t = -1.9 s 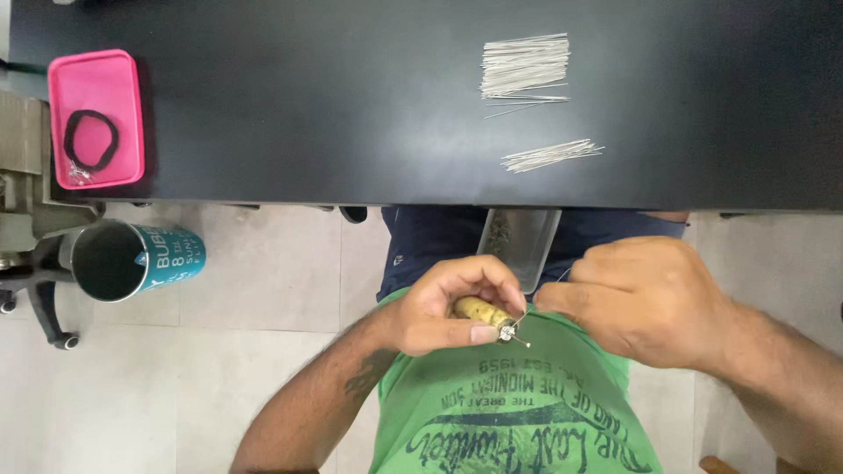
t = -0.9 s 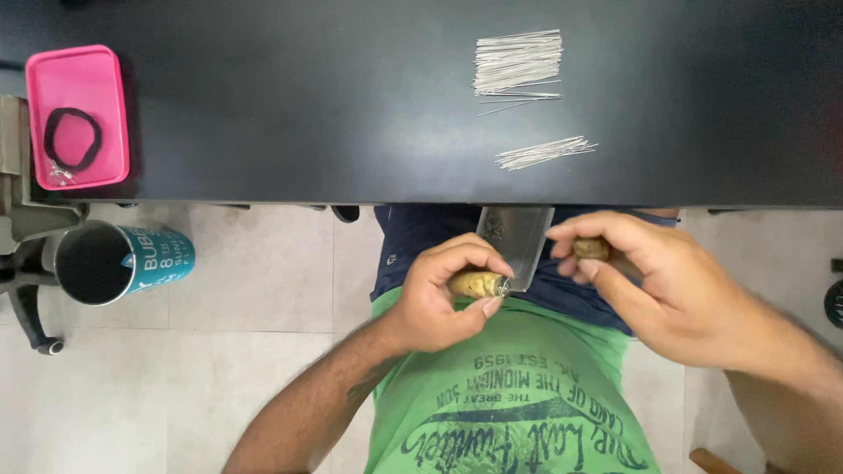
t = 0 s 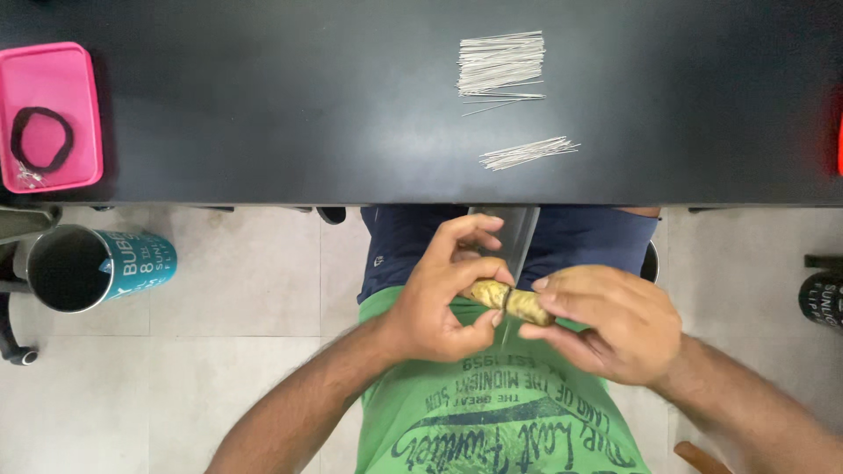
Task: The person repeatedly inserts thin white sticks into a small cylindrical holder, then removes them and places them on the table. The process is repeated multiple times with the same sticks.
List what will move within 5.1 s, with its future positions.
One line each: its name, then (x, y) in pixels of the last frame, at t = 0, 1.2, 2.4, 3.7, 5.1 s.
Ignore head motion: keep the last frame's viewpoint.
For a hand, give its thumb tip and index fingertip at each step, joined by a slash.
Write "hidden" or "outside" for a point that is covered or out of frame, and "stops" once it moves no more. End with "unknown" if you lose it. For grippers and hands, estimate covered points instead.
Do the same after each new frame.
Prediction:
yellow cylindrical holder with metal pin: (486, 294) hidden (487, 283) (461, 286) (472, 282)
short yellow cylindrical winding tool: (529, 307) (519, 273) (516, 275) (601, 206) (547, 280)
left hand: (495, 312)/(509, 282) (492, 264)/(514, 235) (487, 273)/(505, 233) (474, 291)/(478, 264) (489, 293)/(497, 267)
right hand: (522, 339)/(542, 300) (521, 280)/(525, 267) (520, 272)/(521, 273) (549, 202)/(545, 198) (547, 303)/(569, 266)

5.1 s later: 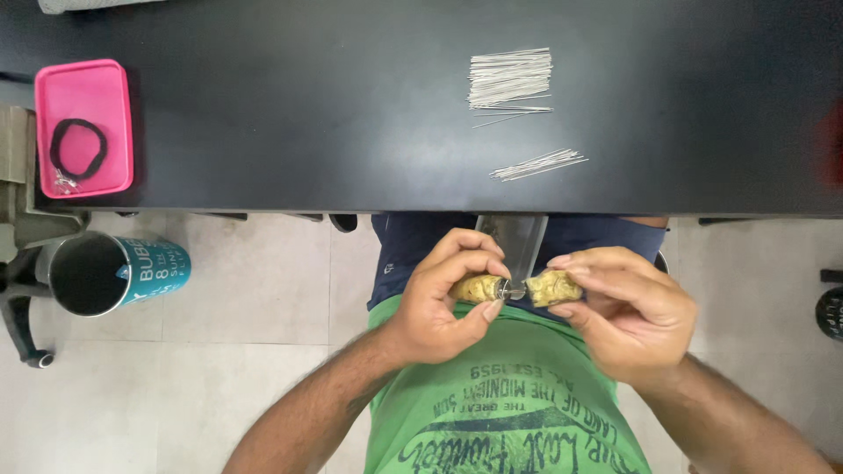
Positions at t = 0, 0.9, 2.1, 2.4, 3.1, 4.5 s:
yellow cylindrical holder with metal pin: (479, 288) hidden hidden hidden (498, 288) (475, 320)
short yellow cylindrical winding tool: (553, 287) (543, 294) (525, 269) (530, 277) (569, 253) hidden
left hand: (496, 300)/(504, 274) (505, 290)/(523, 286) (492, 263)/(509, 247) (494, 270)/(514, 263) (511, 290)/(508, 265) (491, 341)/(505, 312)
right hand: (553, 310)/(575, 273) (558, 250)/(555, 317) (526, 281)/(536, 260) (539, 276)/(521, 259) (568, 263)/(558, 230) (548, 310)/(533, 305)

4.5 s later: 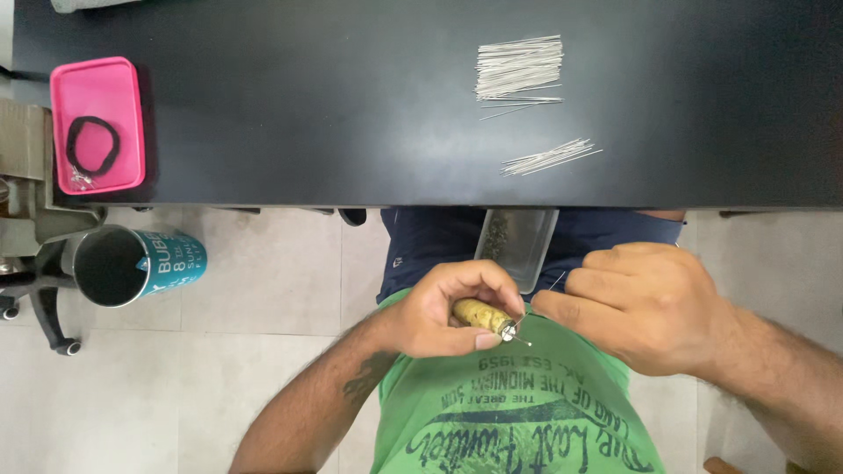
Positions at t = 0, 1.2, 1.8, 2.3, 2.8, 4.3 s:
yellow cylindrical holder with metal pin: (483, 317) (486, 288) (508, 295) hidden hidden hidden
short yellow cylindrical winding tool: hidden (562, 291) (559, 301) (552, 297) (548, 289) (594, 241)
thin white wire stick: (553, 284) hidden (528, 272) (523, 270) (519, 269) hidden
left hand: (499, 338)/(514, 309) (506, 301)/(515, 276) (515, 301)/(530, 300) (511, 291)/(556, 262) (505, 281)/(548, 256) (514, 273)/(516, 267)
right hand: (557, 308)/(542, 303) (567, 308)/(588, 286) (557, 252)/(580, 323) (553, 269)/(554, 309) (549, 261)/(559, 307) (594, 246)/(578, 217)

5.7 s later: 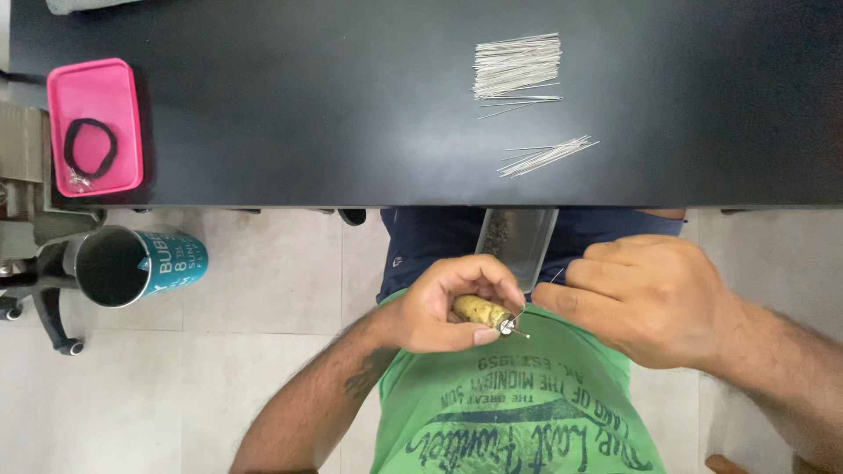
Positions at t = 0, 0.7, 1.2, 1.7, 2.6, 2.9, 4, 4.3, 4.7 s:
yellow cylindrical holder with metal pin: (483, 313) (481, 281) (494, 295) (509, 292) hidden hidden hidden (485, 259) (483, 279)
short yellow cylindrical winding tool: hidden (568, 289) (541, 303) (556, 295) (548, 283) (536, 270) (604, 233) (610, 178) (604, 150)
thin white wire stick: (552, 280) hidden hidden (523, 266) (519, 267) hidden hidden hidden hidden
left hand: (496, 333)/(513, 301) (502, 293)/(510, 267) (513, 309)/(527, 284) (514, 295)/(529, 290) (510, 279)/(554, 249) (500, 263)/(516, 253) (511, 273)/(516, 258) (499, 268)/(496, 206) (501, 290)/(507, 256)
right hand: (559, 303)/(543, 299) (560, 318)/(582, 287) (573, 331)/(562, 323) (561, 245)/(572, 326) (552, 256)/(563, 298) (536, 287)/(542, 253) (606, 240)/(582, 208) (567, 183)/(562, 149) (567, 145)/(564, 146)

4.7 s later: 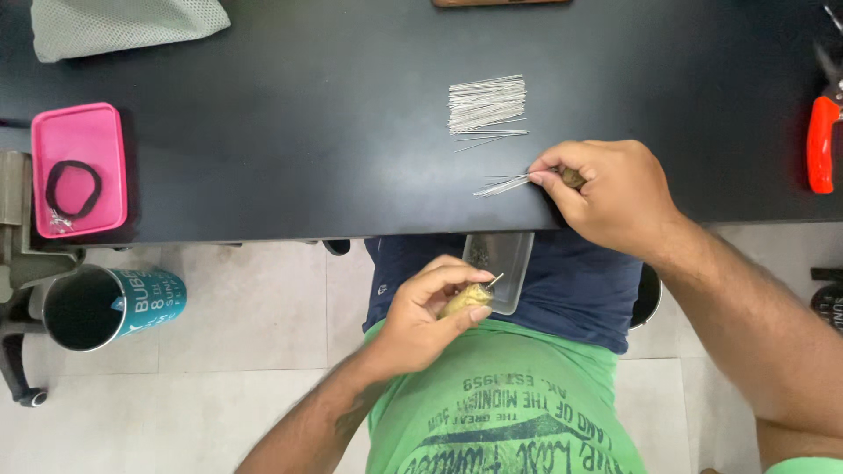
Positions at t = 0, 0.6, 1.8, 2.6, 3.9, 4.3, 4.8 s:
yellow cylindrical holder with metal pin: (468, 300) (467, 334) (470, 307) hidden hidden hidden (488, 304)
short yellow cylindrical winding tool: (570, 176) hidden (536, 304) (529, 310) (522, 299) (519, 301) (561, 265)
thin white wire stick: (508, 176) (531, 298) hidden hidden hidden hidden hidden
left hand: (485, 310)/(489, 277) (485, 357)/(500, 323) (488, 317)/(497, 295) (492, 307)/(514, 295) (486, 291)/(517, 263) (487, 285)/(507, 260) (504, 303)/(501, 281)
right hand: (538, 173)/(535, 173) (546, 299)/(522, 321) (553, 312)/(559, 303) (536, 286)/(523, 308) (517, 272)/(531, 310) (522, 275)/(538, 322) (565, 272)/(549, 245)

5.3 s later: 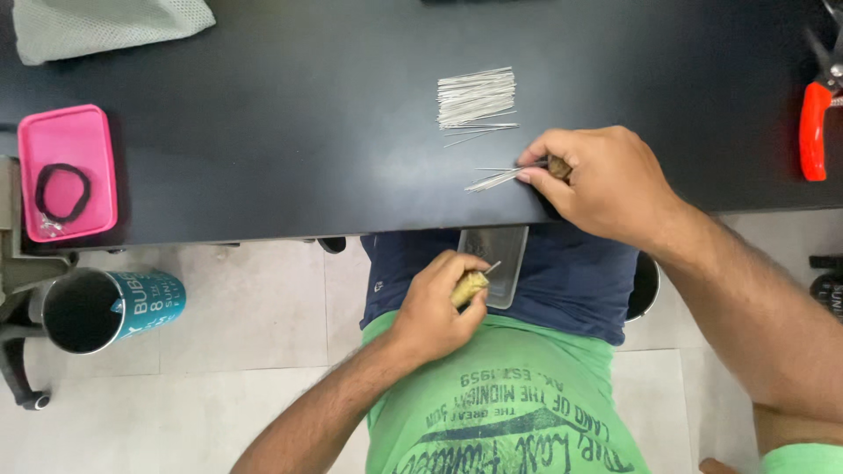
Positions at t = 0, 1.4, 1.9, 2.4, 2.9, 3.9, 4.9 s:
yellow cylindrical holder with metal pin: (468, 287) (458, 316) (465, 305) (478, 315) (490, 311) hidden hidden
short yellow cylindrical winding tool: (558, 166) (602, 286) (562, 305) (521, 323) (540, 307) (524, 298) (511, 292)
thin white wire stick: (501, 170) (513, 284) (509, 284) (505, 284) (502, 284) hidden hidden
left hand: (480, 293)/(486, 269) (472, 328)/(484, 299) (484, 315)/(491, 289) (495, 330)/(506, 306) (498, 317)/(524, 309) (484, 292)/(518, 270) (472, 282)/(503, 253)
right hand: (524, 174)/(527, 167) (555, 294)/(570, 255) (558, 333)/(572, 307) (554, 349)/(546, 340) (531, 258)/(560, 328) (524, 271)/(534, 320) (517, 276)/(519, 301)

